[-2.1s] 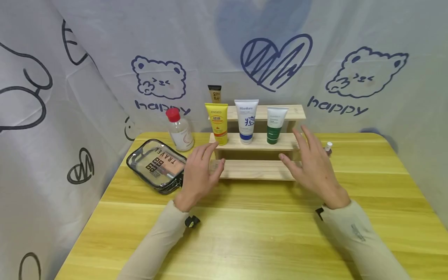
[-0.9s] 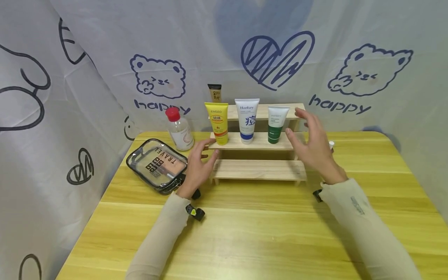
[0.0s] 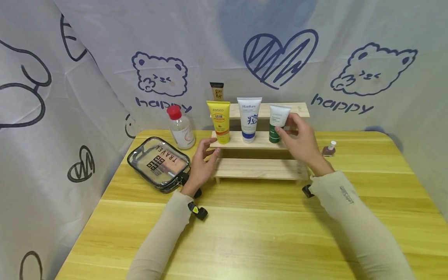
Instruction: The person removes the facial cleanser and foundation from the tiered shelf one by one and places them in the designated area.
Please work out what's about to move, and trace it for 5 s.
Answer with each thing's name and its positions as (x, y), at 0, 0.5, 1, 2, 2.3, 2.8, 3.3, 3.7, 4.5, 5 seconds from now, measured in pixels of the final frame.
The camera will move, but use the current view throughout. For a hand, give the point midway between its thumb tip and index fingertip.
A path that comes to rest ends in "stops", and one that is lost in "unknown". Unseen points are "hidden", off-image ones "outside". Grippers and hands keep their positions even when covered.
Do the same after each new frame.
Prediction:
green and white cleanser tube: (277, 124) (282, 128) (315, 133) (321, 165) (321, 168) (315, 177) (315, 177) (318, 175) (316, 168) (316, 168)
right hand: (274, 123) (278, 126) (307, 132) (315, 161) (313, 163) (313, 166) (302, 175) (306, 175) (314, 162) (300, 142)

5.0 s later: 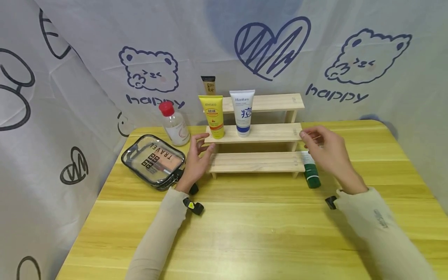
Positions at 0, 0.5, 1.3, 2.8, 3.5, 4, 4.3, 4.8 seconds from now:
white and blue cleanser tube: (242, 112) (242, 112) (242, 113) (251, 120) (267, 126) (293, 133) (312, 136) (329, 147)
right hand: (295, 134) (264, 121) (243, 114) (247, 119) (263, 126) (285, 131) (304, 135) (320, 145)

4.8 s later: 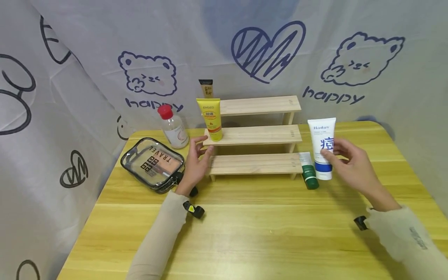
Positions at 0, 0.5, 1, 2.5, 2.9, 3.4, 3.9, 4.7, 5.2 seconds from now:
white and blue cleanser tube: (323, 148) (327, 155) (329, 163) (325, 173) (317, 168) stops
right hand: (317, 146) (323, 151) (324, 158) (326, 162) (325, 150) (303, 140) (271, 133) (233, 125) (225, 122)

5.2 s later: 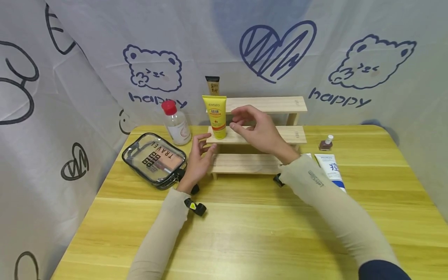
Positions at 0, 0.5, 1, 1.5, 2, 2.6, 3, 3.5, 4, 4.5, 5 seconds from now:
yellow cleanser tube: (216, 117) (216, 117) (216, 117) (221, 118) (238, 123) (260, 127) (273, 131) (294, 132) (315, 133) (334, 140) (347, 143)
right hand: (230, 121) (222, 119) (215, 119) (219, 119) (235, 124) (255, 127) (269, 132) (288, 132) (307, 132) (324, 139) (337, 141)

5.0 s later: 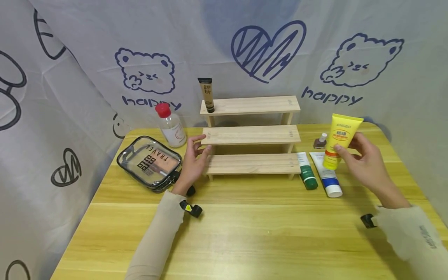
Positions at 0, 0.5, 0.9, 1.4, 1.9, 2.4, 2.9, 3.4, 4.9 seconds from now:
yellow cleanser tube: (339, 141) (347, 148) (348, 154) (345, 163) (343, 171) (340, 171) (338, 172) (338, 172) hidden
right hand: (330, 139) (338, 145) (341, 150) (343, 156) (343, 160) (338, 161) (336, 162) (336, 159) (269, 115)

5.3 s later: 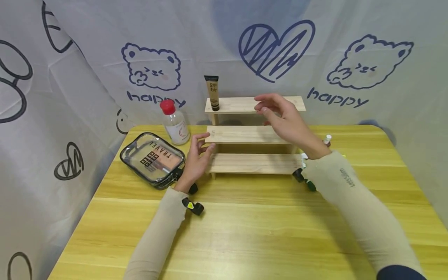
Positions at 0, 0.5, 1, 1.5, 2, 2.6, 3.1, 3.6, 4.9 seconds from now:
beige foundation tube with black cap: (213, 92) (213, 92) (213, 92) (213, 92) (214, 92) (217, 91) (226, 91) (238, 102) (279, 126)
right hand: (256, 106) (235, 106) (224, 99) (215, 94) (211, 95) (214, 94) (223, 96) (234, 105) (273, 129)

